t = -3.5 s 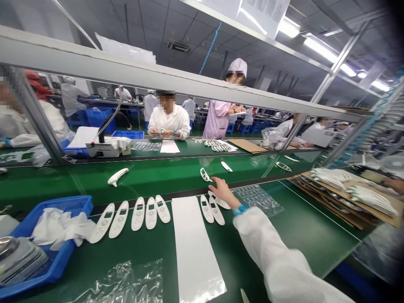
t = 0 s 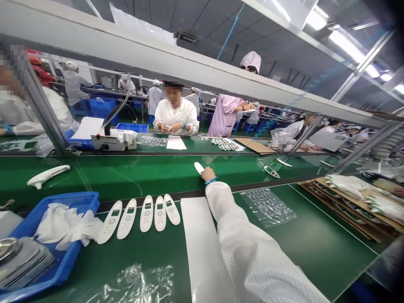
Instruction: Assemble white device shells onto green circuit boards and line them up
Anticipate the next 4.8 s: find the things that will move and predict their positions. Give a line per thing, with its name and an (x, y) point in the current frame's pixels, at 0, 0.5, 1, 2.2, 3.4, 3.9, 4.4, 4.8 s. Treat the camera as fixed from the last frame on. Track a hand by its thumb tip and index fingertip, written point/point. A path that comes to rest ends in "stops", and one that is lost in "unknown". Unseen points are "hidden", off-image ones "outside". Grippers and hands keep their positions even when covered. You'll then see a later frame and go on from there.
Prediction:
white front shell: (200, 169) outside outside outside hidden hidden hidden hidden
right hand: (202, 170)/(205, 169) outside outside outside unknown

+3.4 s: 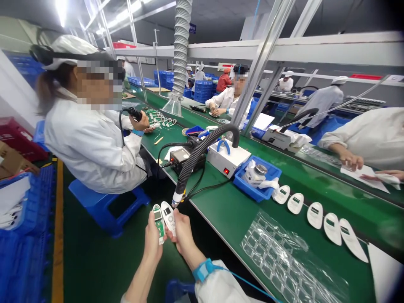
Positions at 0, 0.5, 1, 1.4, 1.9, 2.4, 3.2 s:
white device half with green circuit board: (158, 224) (181, 253) (208, 266) (256, 273) outside outside outside
white front shell: (169, 219) (204, 257) (240, 283) (265, 280) outside outside outside
left hand: (155, 210)/(165, 219) (177, 237)/(188, 243) (215, 254)/(211, 247) (274, 282)/(257, 262) unknown
right hand: (174, 205)/(169, 221) (211, 245)/(197, 256) (253, 281)/(229, 272) (269, 302)/(253, 267) outside outside outside

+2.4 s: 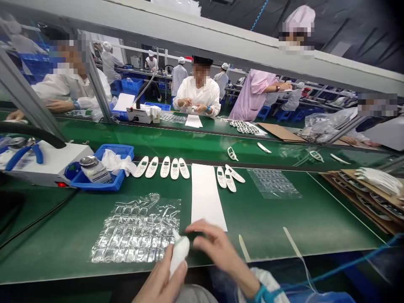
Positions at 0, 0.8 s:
white device half with green circuit board: (157, 263) (186, 227)
white front shell: (164, 265) (190, 231)
right hand: (192, 236)/(187, 231) (205, 207)/(206, 211)

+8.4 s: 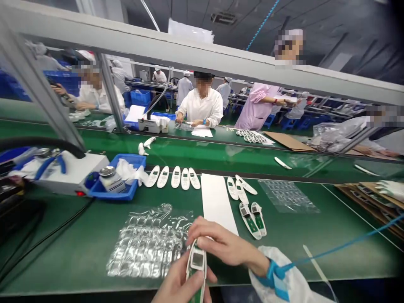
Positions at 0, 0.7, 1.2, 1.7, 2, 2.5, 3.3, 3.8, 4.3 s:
white device half with green circuit board: (197, 271) (150, 277) (143, 280) (135, 283) (129, 283) (105, 290) (110, 293) outside outside
white front shell: (232, 188) (232, 188) (231, 188) (218, 192) (144, 278) (119, 288) (121, 292) outside outside
left hand: (201, 268)/(206, 270) (156, 267)/(163, 268) unknown
right hand: (201, 233)/(190, 242) (164, 217)/(166, 222) (230, 178)/(226, 177) (217, 179)/(213, 179) (153, 236)/(150, 238) (158, 221)/(159, 227) (137, 258)/(141, 260) (84, 302)/(104, 284) outside

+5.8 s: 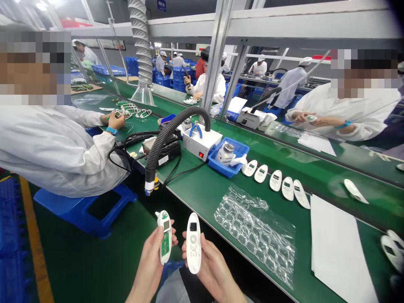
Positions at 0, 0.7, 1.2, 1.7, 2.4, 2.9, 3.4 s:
white device half with green circuit board: (165, 237) (210, 238) outside (312, 280) (295, 270) (294, 272) (292, 273)
white front shell: (193, 242) (216, 242) outside (321, 290) (300, 274) (297, 273) (294, 273)
left hand: (163, 223)/(171, 220) (219, 238)/(213, 226) unknown
right hand: (201, 231)/(185, 235) (217, 254)/(208, 234) outside/(273, 282) (343, 257)/(331, 254) (337, 255)/(325, 254) (319, 266)/(321, 275) (307, 259)/(306, 269)

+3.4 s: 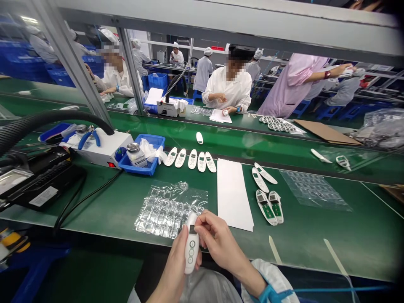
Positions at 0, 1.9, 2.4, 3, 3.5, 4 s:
white front shell: (199, 137) (178, 127) (252, 192) (238, 298) (169, 287) (137, 274)
white device half with green circuit board: (266, 207) (266, 207) (240, 218) (210, 230) (185, 239) (172, 239)
right hand: (197, 225)/(198, 234) (185, 135)/(187, 137) (263, 193)/(266, 202) (227, 253)/(228, 274) (194, 238)/(191, 239) (171, 225)/(169, 235)

